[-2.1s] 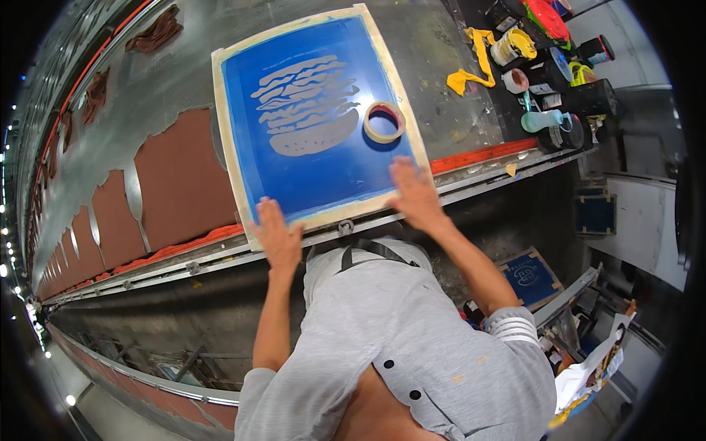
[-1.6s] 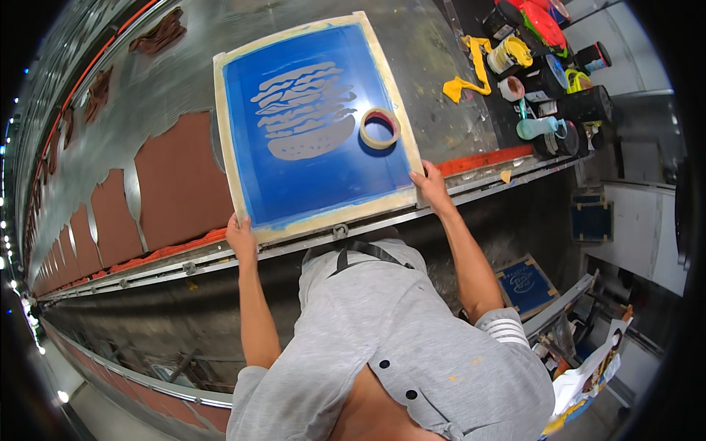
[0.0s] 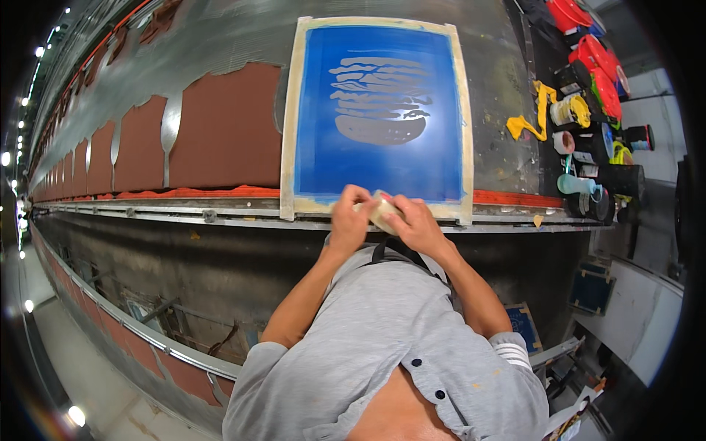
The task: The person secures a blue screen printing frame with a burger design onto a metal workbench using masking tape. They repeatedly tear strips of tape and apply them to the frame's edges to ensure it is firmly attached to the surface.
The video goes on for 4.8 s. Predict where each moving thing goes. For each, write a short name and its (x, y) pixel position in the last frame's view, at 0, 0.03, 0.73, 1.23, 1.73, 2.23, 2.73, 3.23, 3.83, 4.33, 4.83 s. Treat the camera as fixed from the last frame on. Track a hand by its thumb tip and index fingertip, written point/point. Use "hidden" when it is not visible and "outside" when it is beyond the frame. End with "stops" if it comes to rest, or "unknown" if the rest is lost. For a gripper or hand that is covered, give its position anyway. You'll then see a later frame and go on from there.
roll of clear tape: (384, 213) (384, 212) (495, 179) (585, 345) (591, 355) (448, 129) stops
strip of clear tape: hidden hidden (389, 175) (251, 373) (255, 376) (181, 350) (302, 309) (384, 180) (380, 180) (386, 183) hidden
left hand: (375, 200)/(370, 199) (371, 196)/(365, 196) (273, 156)/(268, 158) (112, 237)/(115, 242) (119, 236)/(121, 241) (125, 238)/(112, 231) (142, 208)/(142, 205) (278, 166)/(268, 166) (275, 165)/(249, 161) (359, 193)/(338, 159) (341, 192)/(313, 163)
right hand: (389, 214)/(394, 206) (386, 215)/(390, 207) (492, 170)/(500, 171) (499, 315)/(515, 305) (520, 313)/(535, 308) (441, 147)/(444, 137) (544, 299)/(540, 292) (477, 171)/(477, 177) (471, 172)/(471, 176) (480, 174)/(482, 179) (413, 194)/(431, 165)

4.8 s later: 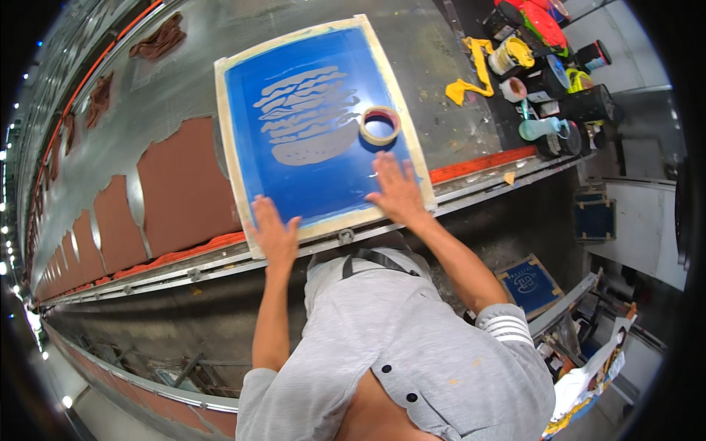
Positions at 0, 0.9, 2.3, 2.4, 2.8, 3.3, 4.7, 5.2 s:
roll of clear tape: (379, 126) (379, 126) (445, 137) (442, 136) (439, 126) (556, 327) (377, 113) (377, 113)
strip of clear tape: hidden hidden (332, 177) (333, 183) (302, 179) (250, 411) (319, 188) (332, 187)
left hand: (300, 217)/(267, 199) (244, 211)/(236, 218) (228, 192)/(231, 197) (227, 195)/(230, 198) (175, 230)/(174, 228) (114, 319)/(116, 312) (193, 222)/(191, 221) (243, 200)/(227, 208)
right hand: (370, 197)/(379, 163) (401, 154)/(409, 131) (440, 133)/(446, 127) (438, 133)/(442, 127) (440, 135)/(448, 133) (450, 333)/(457, 323) (450, 147)/(449, 150) (421, 145)/(425, 151)

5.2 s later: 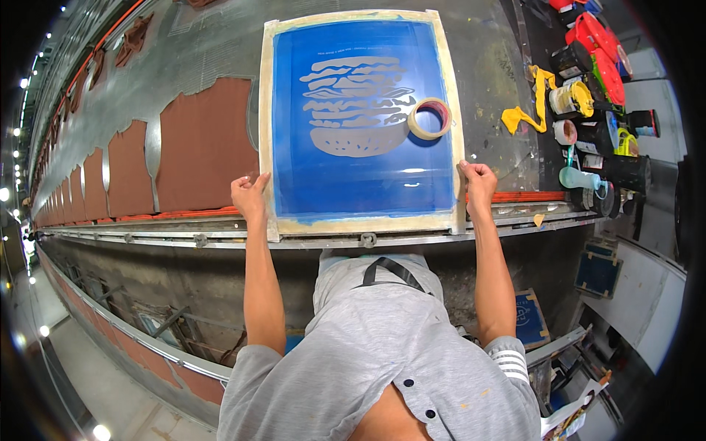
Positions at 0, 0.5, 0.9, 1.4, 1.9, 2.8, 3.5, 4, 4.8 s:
blue screen printing frame with burger design: (360, 118) (360, 118) (360, 118) (360, 118) (358, 115) (363, 103) (309, 51) (353, 124) (357, 137)
roll of clear tape: (429, 119) (429, 119) (429, 119) (429, 119) (429, 119) (459, 108) (512, 150) stops
left hand: (267, 173)/(249, 178) (270, 173)/(251, 177) (336, 188)/(304, 154) (282, 192)/(258, 176) (277, 161)/(270, 173) (262, 161)/(275, 150) (373, 193)/(356, 162) (233, 208)/(235, 197) (234, 199)/(228, 196)
right hand: (463, 162)/(466, 169) (461, 162)/(471, 166) (397, 188)/(417, 157) (466, 183)/(492, 169) (450, 164)/(465, 157) (460, 126)/(468, 116) (437, 162)/(417, 164) (474, 177)/(475, 188) (501, 159)/(505, 154)

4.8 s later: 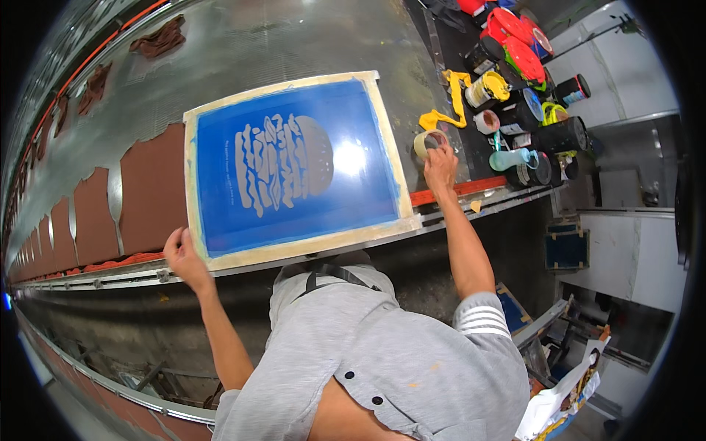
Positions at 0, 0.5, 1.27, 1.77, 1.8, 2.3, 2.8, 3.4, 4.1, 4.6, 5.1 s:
roll of clear tape: (431, 146) (328, 232) (447, 207) (438, 210) (437, 209) (543, 346) (551, 337) (371, 154) stops
strip of clear tape: hidden hidden (306, 249) (306, 250) (305, 250) (215, 420) (217, 427) (202, 423) (301, 248) stops
left hand: (188, 231)/(182, 230) (330, 230)/(325, 219) (198, 257)/(198, 255) (186, 258)/(186, 256) (184, 258)/(184, 256) (84, 317)/(83, 310) (82, 315)/(82, 307) (91, 319)/(97, 315) (178, 257)/(176, 253) (201, 260)/(171, 262) (200, 261)/(172, 263)
right hand: (425, 160)/(428, 154) (333, 245)/(335, 241) (442, 205)/(454, 201) (426, 204)/(449, 205) (426, 204)/(450, 205) (589, 298)/(595, 307) (557, 296)/(560, 289) (363, 172)/(370, 161) (425, 209)/(427, 214) (418, 216)/(419, 219) (413, 216)/(419, 219)

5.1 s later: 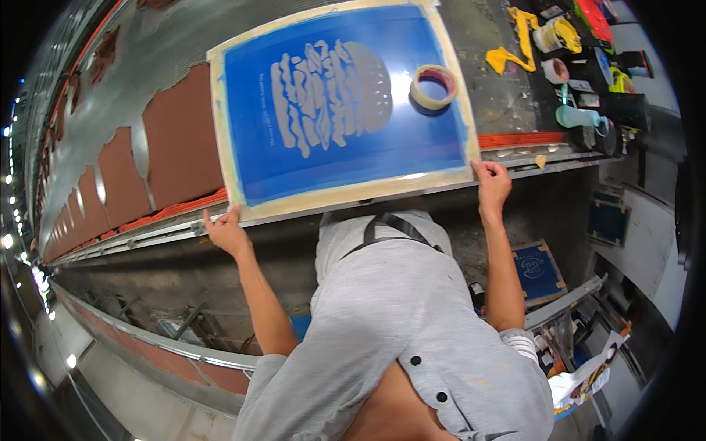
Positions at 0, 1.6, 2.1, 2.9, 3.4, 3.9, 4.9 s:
roll of clear tape: (434, 87) (428, 90) (397, 159) (493, 137) (488, 135) (587, 286) (435, 87)
strip of clear tape: hidden hidden hidden (344, 170) (353, 172) (314, 362) (236, 382)
left hand: (237, 206)/(206, 210) (352, 146)/(341, 125) (375, 166)/(371, 159) (233, 187)/(218, 182) (230, 188)/(215, 186) (124, 281)/(127, 281) (123, 275)/(128, 270)
right hand: (475, 162)/(481, 166) (423, 119)/(425, 105) (393, 187)/(399, 177) (488, 135)/(502, 131) (483, 129)/(493, 127) (523, 270)/(543, 258) (425, 104)/(429, 93)

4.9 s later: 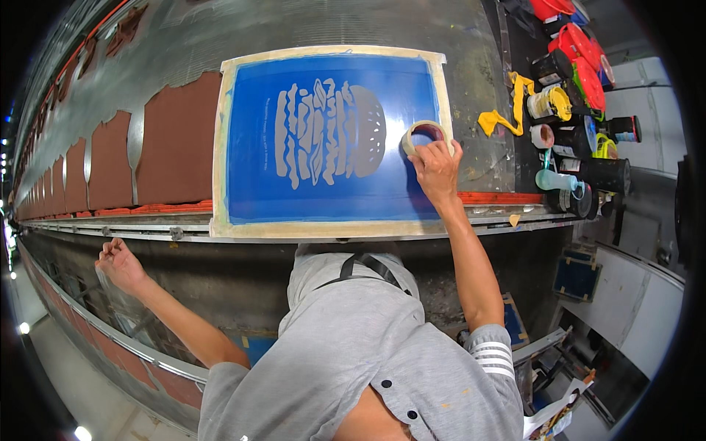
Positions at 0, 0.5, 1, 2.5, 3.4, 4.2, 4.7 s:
roll of clear tape: (425, 141) (422, 141) (422, 141) (422, 141) (386, 149) (456, 70) (454, 73)
strip of clear tape: (193, 391) (315, 294) (334, 215) hidden hidden hidden hidden
left hand: (97, 262)/(102, 258) (130, 223)/(127, 218) (219, 207)/(193, 199) (281, 214)/(254, 188) (372, 147)/(368, 128) (221, 76)/(223, 79) (215, 89)/(215, 92)
right hand: (413, 156)/(419, 147) (493, 272)/(491, 275) (450, 198)/(451, 205) (456, 211)/(481, 194) (393, 170)/(398, 158) (440, 56)/(448, 61) (442, 61)/(453, 61)

